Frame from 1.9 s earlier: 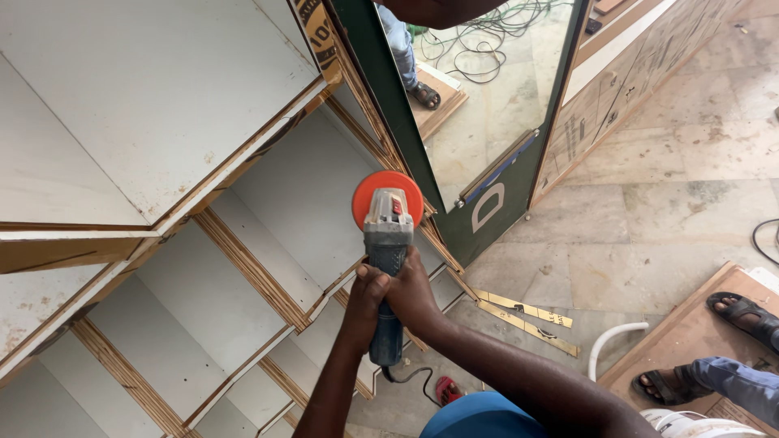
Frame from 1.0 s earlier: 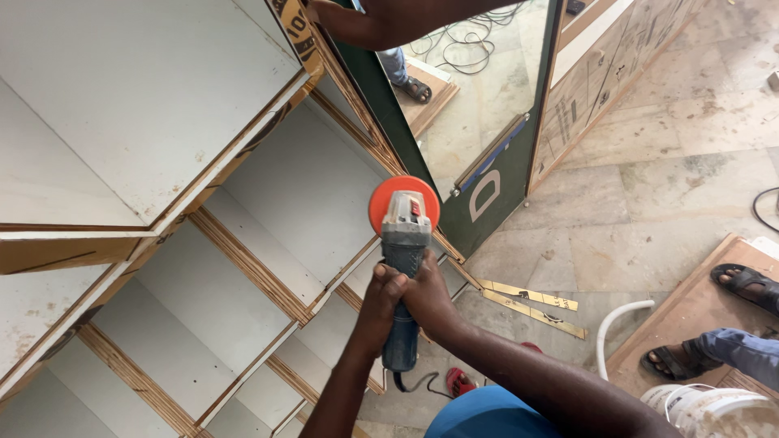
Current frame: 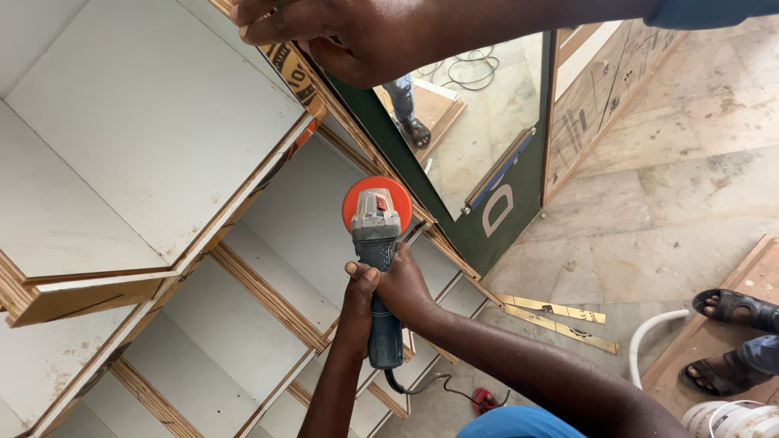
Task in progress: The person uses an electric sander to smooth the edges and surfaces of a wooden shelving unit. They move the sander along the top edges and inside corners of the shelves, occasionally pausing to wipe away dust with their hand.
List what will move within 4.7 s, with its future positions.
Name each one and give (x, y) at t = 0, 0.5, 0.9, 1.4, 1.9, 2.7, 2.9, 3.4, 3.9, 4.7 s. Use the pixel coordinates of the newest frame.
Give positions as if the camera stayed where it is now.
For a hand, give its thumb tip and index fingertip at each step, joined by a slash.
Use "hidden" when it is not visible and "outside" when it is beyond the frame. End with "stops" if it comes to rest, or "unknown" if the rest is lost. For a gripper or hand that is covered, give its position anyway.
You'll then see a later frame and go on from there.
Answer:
electric sander with orange disc: (376, 253) (380, 253) (381, 256) (381, 254) (382, 254) (394, 284) (375, 272) (366, 263) (394, 288) (395, 309)
left hand: (370, 271)/(381, 265) (373, 268)/(383, 265) (377, 272)/(382, 266) (375, 270)/(383, 270) (378, 269)/(384, 265) (389, 307)/(394, 297) (369, 292)/(380, 282) (362, 281)/(373, 275) (390, 306)/(394, 293) (394, 333)/(398, 323)
right hand: (354, 266)/(384, 250) (353, 260)/(384, 252) (362, 266)/(384, 255) (361, 263)/(386, 251) (363, 263)/(388, 256) (373, 294)/(397, 281) (353, 283)/(381, 274) (343, 275)/(373, 268) (373, 296)/(398, 286) (377, 321)/(401, 308)

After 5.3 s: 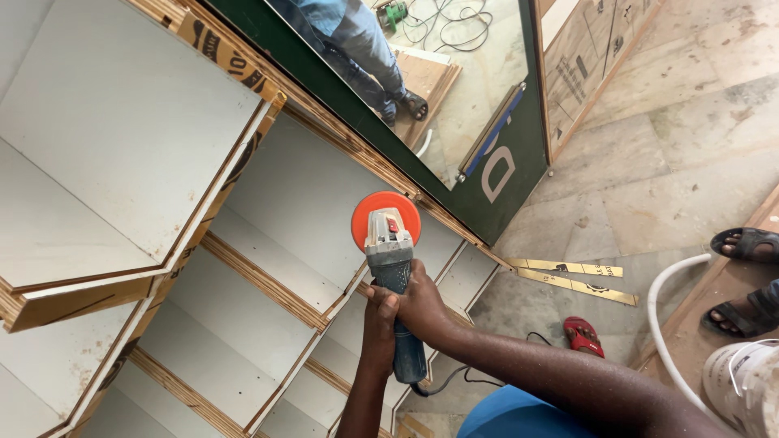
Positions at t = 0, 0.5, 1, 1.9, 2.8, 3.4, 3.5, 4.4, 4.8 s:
electric sander with orange disc: (391, 274) (397, 267) (392, 273) (386, 282) (392, 306) (325, 328) (328, 324) (330, 319) (327, 309)
left hand: (390, 299)/(398, 284) (396, 291)/(401, 281) (391, 295)/(402, 291) (388, 311)/(397, 292) (395, 334)/(394, 301) (327, 352)/(339, 330) (331, 347)/(342, 329) (330, 344)/(340, 320) (328, 332)/(340, 310)
right hand: (370, 290)/(400, 271) (376, 281)/(403, 261) (371, 289)/(398, 269) (369, 303)/(396, 279) (367, 324)/(390, 299) (300, 346)/(328, 312) (301, 343)/(331, 310) (305, 336)/(334, 303) (302, 327)/(332, 295)

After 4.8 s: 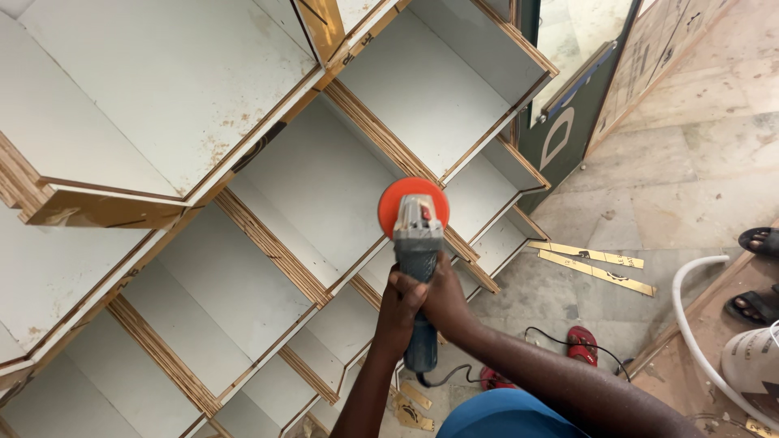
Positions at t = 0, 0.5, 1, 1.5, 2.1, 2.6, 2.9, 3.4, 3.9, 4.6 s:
electric sander with orange disc: (416, 265) (415, 256) (425, 247) (402, 269) (424, 254) (428, 255) (424, 278) (404, 328) (341, 362) (327, 362)
left hand: (422, 289)/(419, 273) (419, 276)/(416, 267) (429, 267)/(425, 262) (406, 292)/(404, 278) (427, 275)/(424, 267) (430, 275)/(426, 270) (433, 304)/(425, 285) (414, 361)/(403, 322) (344, 389)/(348, 363) (326, 390)/(332, 362)
right hand: (393, 277)/(419, 252) (391, 267)/(417, 247) (401, 258)/(428, 242) (380, 280)/(408, 257) (402, 262)/(426, 247) (404, 263)/(429, 249) (405, 289)/(426, 269) (384, 350)/(400, 320) (316, 383)/(344, 344) (299, 380)/(333, 348)

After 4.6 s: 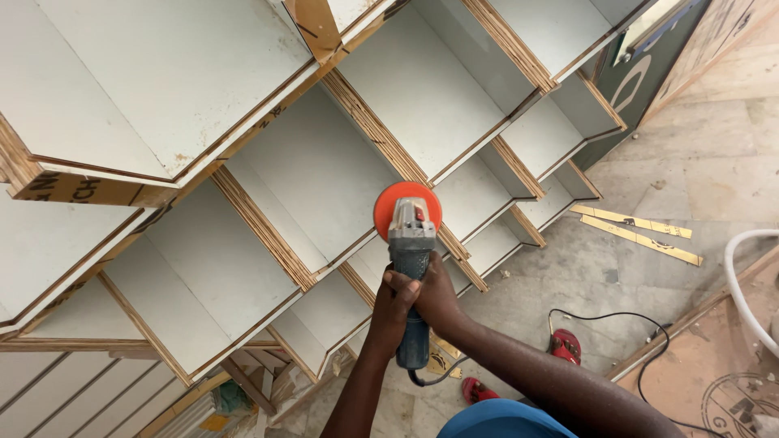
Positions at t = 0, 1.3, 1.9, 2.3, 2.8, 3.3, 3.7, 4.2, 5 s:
electric sander with orange disc: (410, 264) (429, 243) (413, 255) (431, 244) (424, 265) (374, 332) (320, 354) (316, 336) (314, 330)
left hand: (415, 285)/(410, 268) (433, 263)/(427, 256) (417, 279)/(414, 263) (436, 263)/(430, 254) (430, 289)/(422, 271) (386, 359)/(371, 327) (327, 384)/(329, 357) (317, 361)/(323, 346) (314, 355)/(321, 341)
right hand: (387, 276)/(413, 254) (406, 253)/(428, 239) (391, 266)/(417, 248) (410, 250)/(432, 235) (401, 278)/(418, 260) (351, 351)/(368, 311) (297, 382)/(323, 341) (290, 353)/(321, 326) (287, 347)/(319, 323)

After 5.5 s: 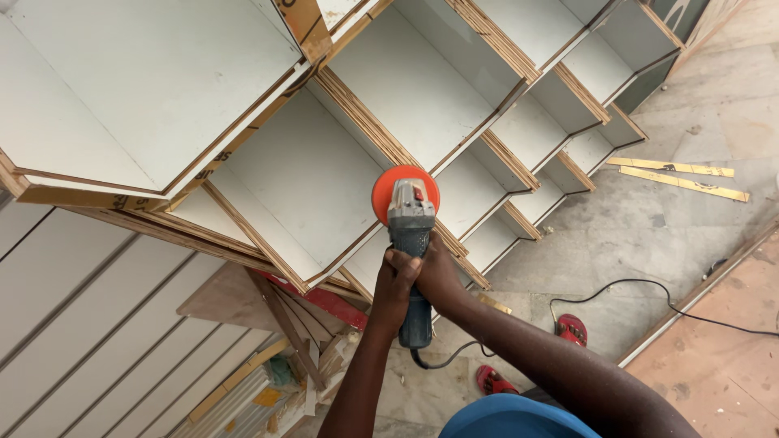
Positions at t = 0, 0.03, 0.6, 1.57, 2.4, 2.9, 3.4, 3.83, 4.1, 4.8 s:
electric sander with orange disc: (410, 241) (412, 239) (398, 256) (402, 249) (403, 251) (392, 267) (420, 236) (414, 241) (406, 250) (468, 259)
left hand: (415, 261)/(412, 257) (417, 260)/(413, 256) (405, 275)/(403, 266) (409, 270)/(405, 257) (406, 272)/(405, 262) (397, 293)/(396, 274) (424, 255)/(421, 251) (418, 262)/(415, 258) (411, 270)/(407, 263) (481, 281)/(469, 265)
right hand: (390, 252)/(413, 237) (391, 250)/(414, 236) (379, 267)/(402, 250) (384, 260)/(405, 244) (382, 263)/(404, 246) (371, 282)/(397, 259) (398, 245)/(418, 233) (393, 253)/(414, 240) (384, 261)/(407, 245) (448, 275)/(463, 255)

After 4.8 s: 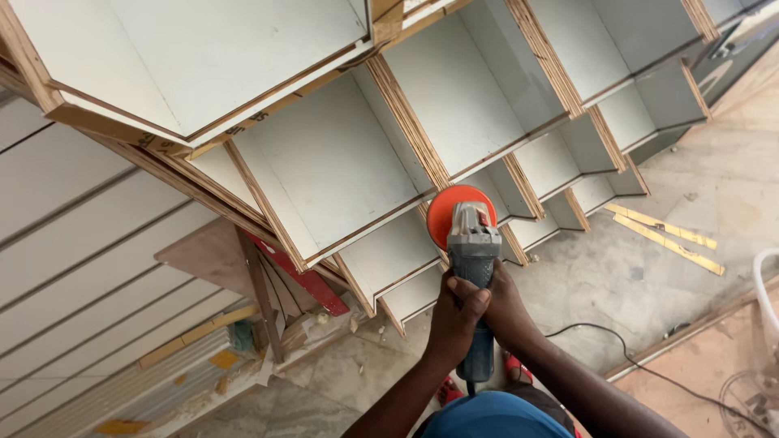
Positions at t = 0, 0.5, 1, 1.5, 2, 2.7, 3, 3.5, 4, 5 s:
electric sander with orange disc: (473, 270) (465, 263) (467, 262) (501, 297) (451, 312) (348, 380) (347, 375) (339, 356) (324, 315) (325, 295)
left hand: (484, 295)/(470, 275) (478, 284)/(460, 257) (482, 283)/(464, 257) (517, 324)/(497, 290) (463, 345)/(441, 301) (344, 415)/(351, 374) (346, 405)/(352, 370) (336, 387)/(346, 349) (323, 343)/(335, 314) (327, 321)/(341, 301)
right hand: (453, 282)/(468, 264) (448, 274)/(460, 255) (452, 278)/(463, 257) (482, 309)/(497, 286) (427, 327)/(442, 299) (323, 394)/(354, 359) (318, 390)/(350, 357) (311, 372)/(343, 342) (295, 333)/(327, 308) (298, 313)/(328, 292)

